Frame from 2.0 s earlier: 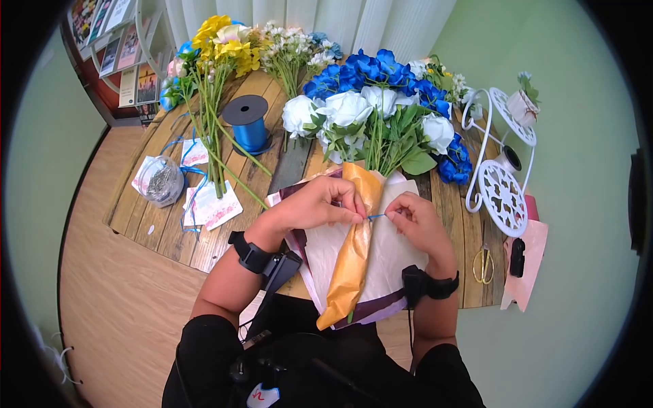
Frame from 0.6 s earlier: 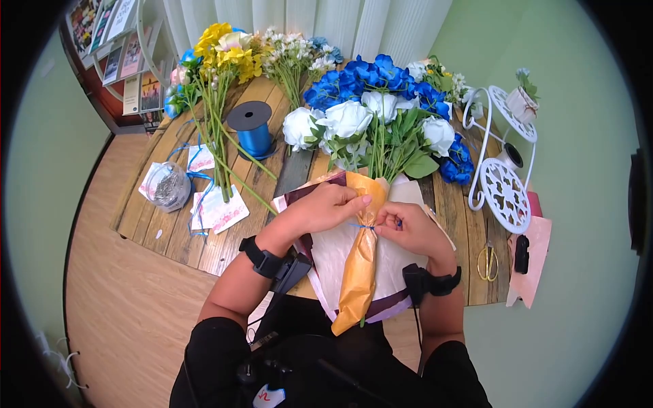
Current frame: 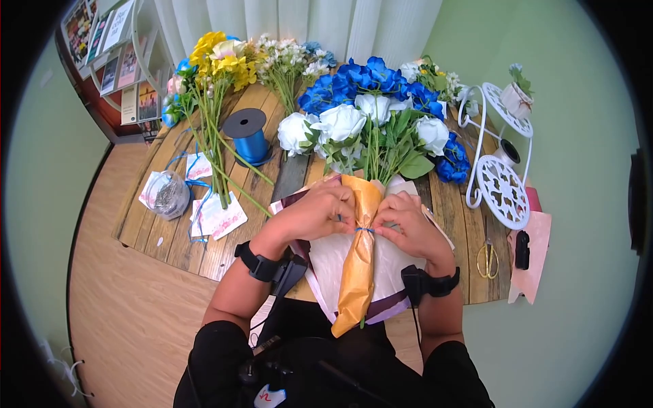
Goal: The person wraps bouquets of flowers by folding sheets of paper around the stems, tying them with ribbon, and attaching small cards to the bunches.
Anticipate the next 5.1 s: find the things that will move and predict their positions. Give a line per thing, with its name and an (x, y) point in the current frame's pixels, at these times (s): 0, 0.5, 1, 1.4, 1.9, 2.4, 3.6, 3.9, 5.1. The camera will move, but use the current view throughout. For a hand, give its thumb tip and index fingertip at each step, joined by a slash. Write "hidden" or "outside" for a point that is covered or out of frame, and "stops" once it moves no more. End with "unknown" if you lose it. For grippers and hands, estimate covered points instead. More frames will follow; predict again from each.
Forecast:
short blue ribbon: (365, 230) (372, 228) (371, 216) (371, 216) (368, 211) (367, 213) stops
left hand: (350, 230)/(351, 224) (361, 224)/(357, 229) (361, 208)/(366, 214) (360, 204)/(362, 210) (364, 208)/(367, 211) (360, 212)/(364, 211) (363, 216)/(366, 214) (366, 217)/(369, 215) (363, 213)/(363, 213)
right hand: (382, 226)/(382, 225) (383, 229)/(382, 231) (387, 216)/(379, 215) (385, 213)/(377, 213) (383, 212)/(379, 211) (377, 220)/(375, 215) (367, 215)/(378, 208) (367, 214)/(377, 209) (369, 219)/(372, 208)

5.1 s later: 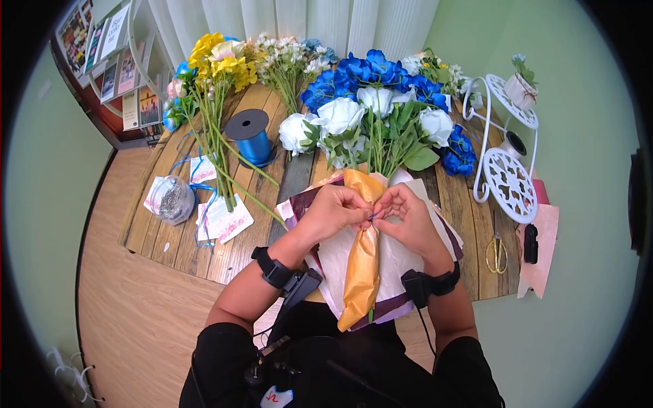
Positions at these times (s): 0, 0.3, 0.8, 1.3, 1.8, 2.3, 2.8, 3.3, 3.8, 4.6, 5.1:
blue and white bouquet in orange paper: (375, 159) (377, 159) (380, 159) (384, 159) (383, 159) (381, 159) (381, 159) (377, 160) (356, 153) (346, 36) (339, 23)
short blue ribbon: (372, 215) (375, 215) hidden hidden hidden (389, 216) (387, 218) (201, 58) stops
left hand: (370, 212)/(370, 212) (368, 218)/(369, 217) (367, 223)/(368, 220) (368, 225)/(368, 223) (369, 226)/(370, 222) (363, 225)/(362, 220) (363, 232)/(360, 225) (360, 202)/(356, 195) (347, 188)/(343, 186) (345, 212)/(338, 207) (348, 216)/(341, 206)
right hand: (376, 217)/(378, 207) (376, 220)/(376, 212) (376, 221)/(378, 213) (378, 211)/(377, 218) (379, 213)/(377, 215) (382, 214)/(383, 213) (384, 216)/(390, 211) (421, 181)/(416, 203) (357, 243)/(365, 238) (388, 141)/(398, 123) (360, 73)/(367, 65)

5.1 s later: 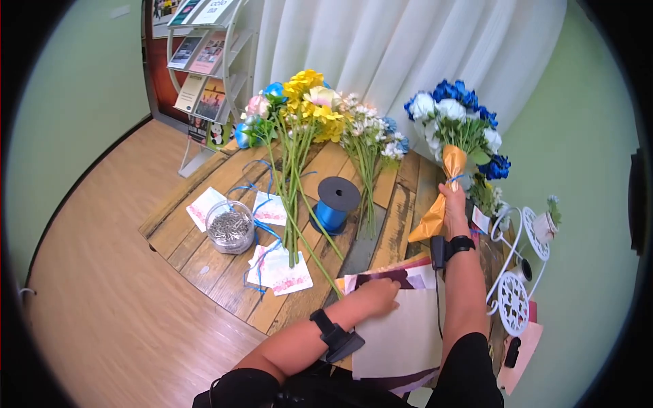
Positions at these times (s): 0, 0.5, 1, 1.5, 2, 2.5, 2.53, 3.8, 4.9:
blue and white bouquet in orange paper: (455, 145) (433, 173) (435, 157) stops
bunch of white daisies and peach flowers: (365, 138) (365, 138) (365, 138) (367, 136) (368, 134) (394, 94) (398, 91) (480, 233) (436, 259)
left hand: (396, 305)/(391, 295) (396, 306)/(392, 292) (396, 307)/(394, 290) (394, 307)/(391, 293) (394, 305)/(394, 291) (395, 308)/(392, 292) (395, 308)/(392, 292) (435, 283)/(436, 276) (436, 290)/(437, 286)
right hand: (439, 184)/(445, 178) (435, 189)/(451, 188) (360, 187)/(369, 190) (360, 182)/(370, 188) (363, 172)/(368, 179) (393, 137)/(401, 140) (396, 135)/(404, 139) (451, 331)/(449, 329) (415, 337)/(423, 322)

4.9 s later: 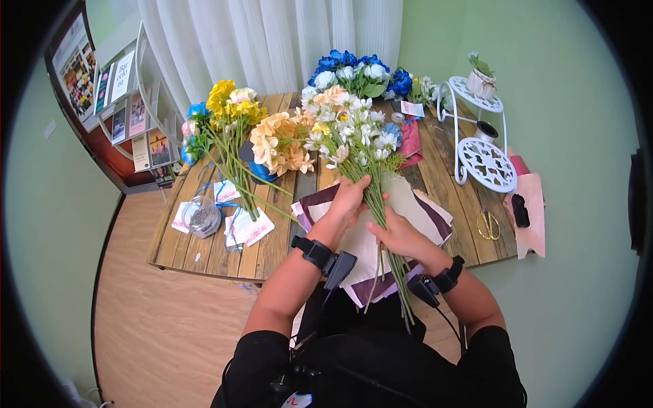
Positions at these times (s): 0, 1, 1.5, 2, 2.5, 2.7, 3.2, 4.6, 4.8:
bunch of white daisies and peach flowers: (352, 151) (357, 161) (352, 166) (354, 164) (349, 164) stops
pale pink wrapping paper sheet: (369, 240) (369, 240) (375, 235) (383, 233) (380, 228) (374, 231) (371, 235) (370, 238) (361, 229)
left hand: (367, 175)/(372, 173) (380, 189)/(374, 181) (376, 208)/(369, 196) (376, 204)/(361, 190) (369, 201)/(349, 184) (337, 201)/(326, 195) (264, 201)/(258, 198) (347, 203)/(348, 201) (346, 201)/(348, 198)
right hand: (370, 224)/(378, 210) (370, 215)/(379, 209) (382, 211)/(392, 215) (413, 208)/(425, 201) (408, 202)/(417, 188) (401, 195)/(408, 182) (389, 202)/(395, 192) (391, 210)/(388, 201) (357, 221)/(357, 210)

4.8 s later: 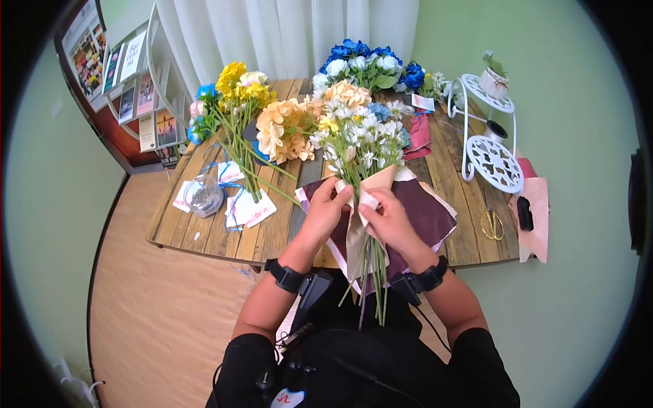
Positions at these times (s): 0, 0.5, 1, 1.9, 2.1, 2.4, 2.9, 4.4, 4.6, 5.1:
bunch of white daisies and peach flowers: (355, 148) (357, 146) (361, 149) (362, 157) stops
pale pink wrapping paper sheet: (364, 216) (367, 211) (373, 223) (365, 232) (366, 234) (370, 233) (371, 232) (366, 238) (370, 237) (376, 233)
left hand: (351, 186)/(353, 184) (351, 190)/(352, 192) (356, 188)/(356, 183) (356, 270)/(345, 248) (361, 271)/(361, 268) (357, 247)/(331, 258) (388, 237)/(355, 195) (344, 215)/(348, 214) (355, 216)/(361, 217) (340, 216)/(357, 205)
right hand: (360, 207)/(361, 197) (356, 241)/(359, 223) (374, 232)/(385, 212) (409, 227)/(410, 227) (403, 231)/(403, 232) (404, 230)/(405, 236) (398, 243)/(404, 238) (373, 221)/(375, 213) (383, 219)/(383, 210) (416, 200)/(403, 199)

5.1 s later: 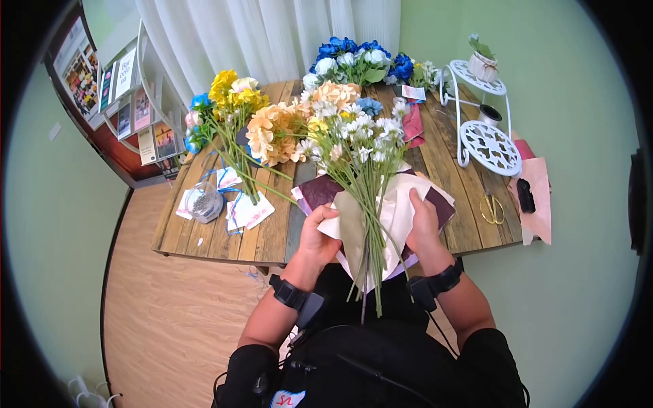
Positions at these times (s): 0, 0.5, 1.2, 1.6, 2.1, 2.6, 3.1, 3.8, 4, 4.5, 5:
left hand: (332, 211)/(350, 199) (338, 210)/(355, 197) (365, 208)/(365, 217) (393, 207)/(395, 206) (359, 203)/(364, 204) (369, 201)/(374, 208) (384, 213)/(380, 204) (382, 224)/(375, 202) (378, 217)/(375, 202) (382, 220)/(377, 204) (375, 272)/(355, 241)
right hand: (409, 189)/(397, 189) (396, 195)/(379, 192) (358, 254)/(357, 230) (378, 235)/(372, 234) (404, 211)/(385, 210) (401, 213)/(384, 210) (407, 208)/(404, 211) (392, 218)/(390, 217) (371, 226)/(367, 223) (382, 191)/(378, 193) (357, 190)/(353, 191)

